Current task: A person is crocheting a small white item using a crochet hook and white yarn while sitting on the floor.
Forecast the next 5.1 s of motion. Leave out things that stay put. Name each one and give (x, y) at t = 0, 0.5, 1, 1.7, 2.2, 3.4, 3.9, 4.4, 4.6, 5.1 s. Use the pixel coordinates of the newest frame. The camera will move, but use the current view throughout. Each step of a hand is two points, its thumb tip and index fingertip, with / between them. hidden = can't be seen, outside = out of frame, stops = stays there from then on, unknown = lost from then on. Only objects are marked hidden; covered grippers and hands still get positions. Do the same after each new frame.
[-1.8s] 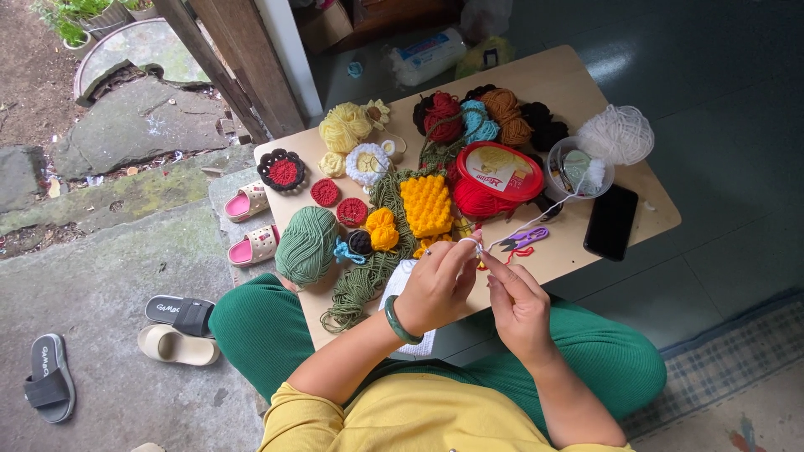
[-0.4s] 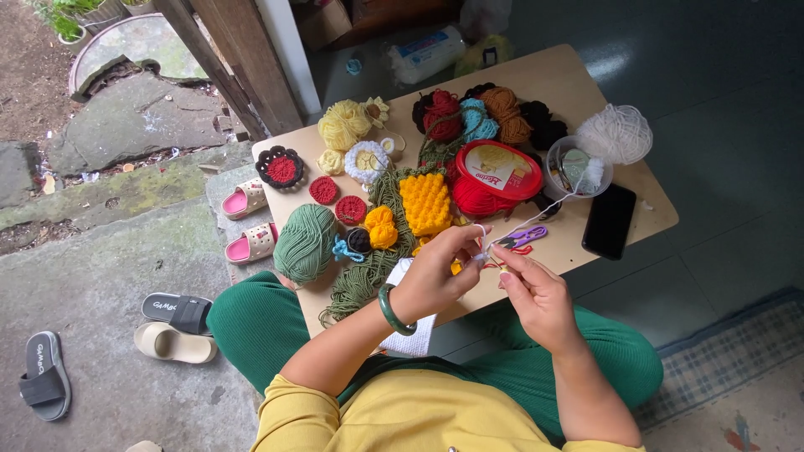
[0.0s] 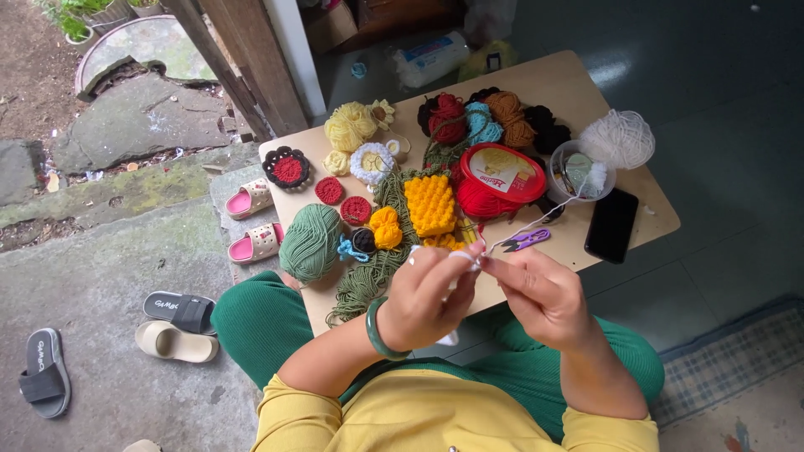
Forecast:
white crochet piece: (447, 334) (471, 359) (475, 305) (455, 325) (447, 326) (436, 332) (431, 332) (430, 333) (430, 336) (433, 341)
yellow-handled crochet hook: (487, 265) (512, 294) (504, 265) (493, 270) (497, 264) (500, 269) (500, 283) (495, 277) stops
left hand: (474, 272)/(477, 258) (493, 319)/(503, 277) (491, 276)/(495, 233) (484, 262)/(486, 219) (476, 268)/(483, 219) (464, 266)/(489, 239) (483, 293)/(501, 253) (479, 288)/(493, 254) (480, 287)/(492, 256) (478, 281)/(499, 255)
right hand: (502, 276)/(479, 262) (519, 305)/(508, 299) (513, 275)/(500, 256) (498, 262)/(494, 241) (501, 271)/(503, 256) (508, 281)/(500, 275) (507, 287)/(496, 267) (508, 292)/(492, 276) (515, 296)/(492, 279) (515, 296)/(492, 280)

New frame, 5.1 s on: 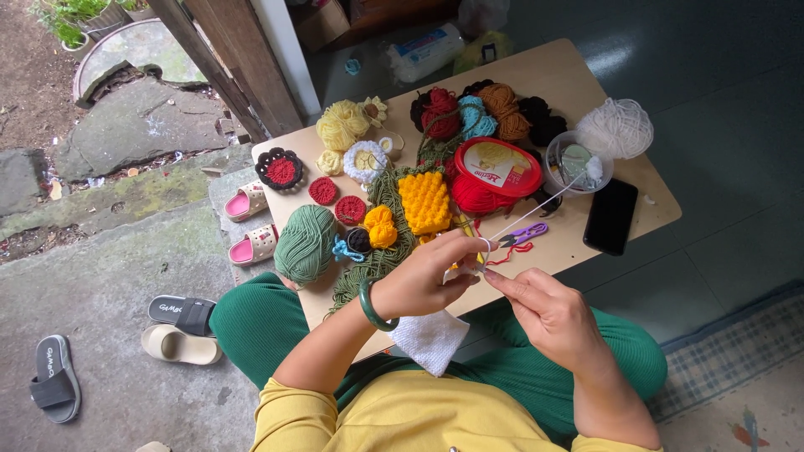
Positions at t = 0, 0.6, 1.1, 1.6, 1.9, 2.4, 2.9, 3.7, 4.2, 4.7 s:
white crochet piece: (430, 339) (436, 338) (438, 329) (438, 327) (447, 337) (447, 319) (443, 318) (445, 320) (445, 328) (449, 333)
yellow-handled crochet hook: (487, 274) (495, 271) (491, 264) (504, 276) (503, 276) (509, 270) (502, 276) (513, 283) (494, 276) (489, 275)
left hand: (474, 277)/(493, 250) (480, 267)/(494, 249) (479, 266)/(480, 225) (485, 274)/(493, 234) (488, 275)/(501, 244) (481, 271)/(486, 225) (475, 273)/(486, 239) (487, 292)/(499, 255) (484, 286)/(490, 253) (476, 278)/(494, 258)
right hand: (511, 291)/(487, 276) (502, 280)/(488, 260) (498, 270)/(485, 252) (510, 281)/(496, 255) (509, 276)/(496, 248) (506, 273)/(504, 260) (513, 290)/(505, 280) (516, 288)/(505, 270) (514, 291)/(492, 276) (517, 295)/(491, 279)

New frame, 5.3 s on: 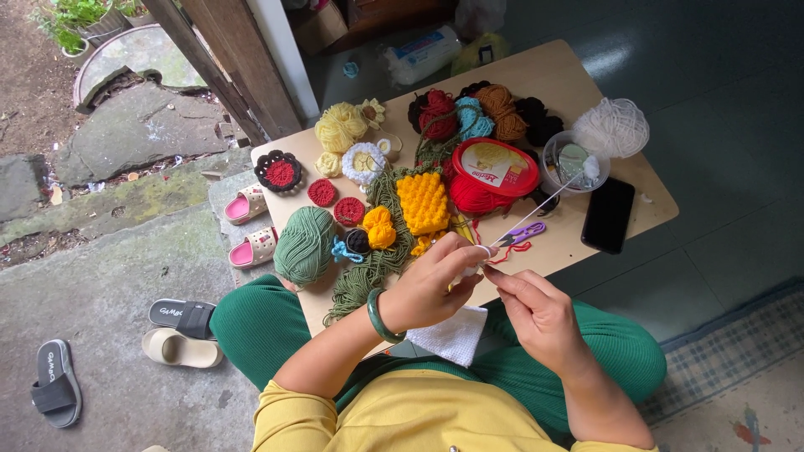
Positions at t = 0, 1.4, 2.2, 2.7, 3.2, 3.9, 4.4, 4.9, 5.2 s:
white crochet piece: (452, 334) (449, 325) (460, 312) (461, 309) (443, 319) (441, 320) (443, 324) (450, 328) (452, 326)
yellow-handled crochet hook: (489, 271) (492, 267) (503, 276) (496, 262) (501, 264) (514, 282) (493, 268) (488, 264) (487, 260)
left hand: (474, 274)/(489, 257) (486, 269)/(483, 232) (495, 292)/(502, 256) (486, 269)/(486, 223) (475, 272)/(484, 231) (486, 291)/(501, 256) (484, 278)/(488, 251) (477, 267)/(484, 252) (479, 262)/(483, 250)
right hand: (501, 287)/(483, 275) (496, 272)/(489, 256) (517, 295)/(499, 273) (504, 267)/(497, 247) (504, 275)/(501, 264) (519, 289)/(507, 273) (516, 287)/(493, 272) (515, 284)/(488, 268) (503, 278)/(485, 261)

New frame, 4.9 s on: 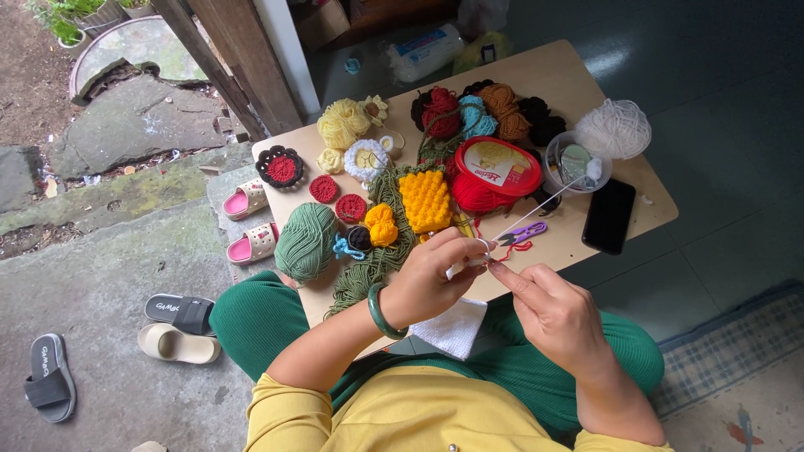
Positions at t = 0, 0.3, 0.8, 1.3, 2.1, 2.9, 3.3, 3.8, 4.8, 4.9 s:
white crochet piece: (452, 326) (455, 324) (458, 324) (460, 324) (448, 322) (452, 326) (444, 321) (439, 317) stops
left hand: (480, 266)/(488, 251) (483, 261)/(488, 249) (480, 257)/(486, 247) (484, 261)/(485, 245) (484, 264)/(482, 226) (481, 267)/(500, 241) (478, 262)/(485, 225) (473, 268)/(486, 249) (476, 270)/(492, 255) (477, 269)/(494, 254)
right hand: (518, 283)/(491, 267) (506, 277)/(488, 259) (499, 274)/(486, 254) (501, 275)/(492, 254) (496, 267)/(487, 248) (505, 270)/(493, 245) (497, 264)/(494, 246) (503, 278)/(494, 273) stops

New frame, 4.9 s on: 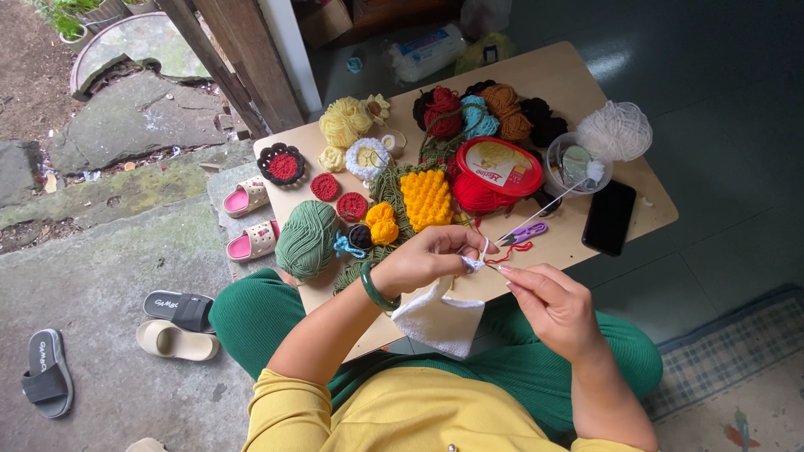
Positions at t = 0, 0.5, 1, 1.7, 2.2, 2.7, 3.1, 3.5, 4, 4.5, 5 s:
white crochet piece: (440, 318) (441, 319) (448, 320) (456, 330) (458, 331) (457, 330) (463, 332) (455, 319) (472, 308) (475, 305) (458, 310)
left hand: (479, 269)/(496, 254) (476, 279)/(494, 260) (488, 279)/(500, 254) (481, 269)/(494, 254) (483, 263)/(492, 251) (484, 263)/(493, 246) (491, 264)/(500, 246) (486, 265)/(490, 233) (495, 277)/(509, 255) (486, 272)/(502, 252) (471, 268)/(478, 234)
right hand: (509, 283)/(500, 275) (519, 288)/(508, 278) (513, 283)/(499, 266) (527, 288)/(497, 269) (511, 282)/(491, 265) (506, 278)/(494, 259) (508, 273)/(502, 249) (508, 273)/(504, 260) (518, 288)/(506, 268) (514, 279)/(502, 260) (504, 271)/(508, 253)

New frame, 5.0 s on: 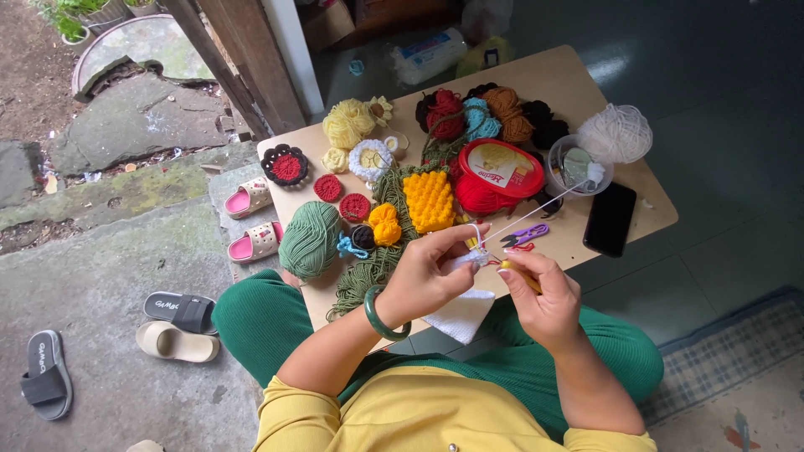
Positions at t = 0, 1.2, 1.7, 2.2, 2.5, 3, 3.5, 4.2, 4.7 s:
white crochet piece: (461, 310) (454, 313) (461, 324) (464, 274) (459, 290) (465, 303) (467, 305) stops
yellow-handled crochet hook: (513, 269) (501, 274) (506, 270) (485, 268) (490, 260) (492, 261) (491, 257) (486, 256) (482, 250)
left hand: (475, 269)/(481, 235) (469, 274)/(489, 252) (497, 281)/(504, 257) (477, 273)/(476, 255) (475, 278)/(485, 240) (488, 281)/(492, 249) (484, 265)/(485, 243) (479, 257)/(478, 242) (471, 252)/(474, 242)
right hand: (507, 272)/(511, 254) (515, 284)/(508, 280) (515, 282)/(502, 265) (493, 283)/(483, 268) (497, 270)/(486, 257) (509, 280)/(494, 266) (508, 271)/(487, 256) (514, 279)/(488, 262) (497, 271)/(479, 250)

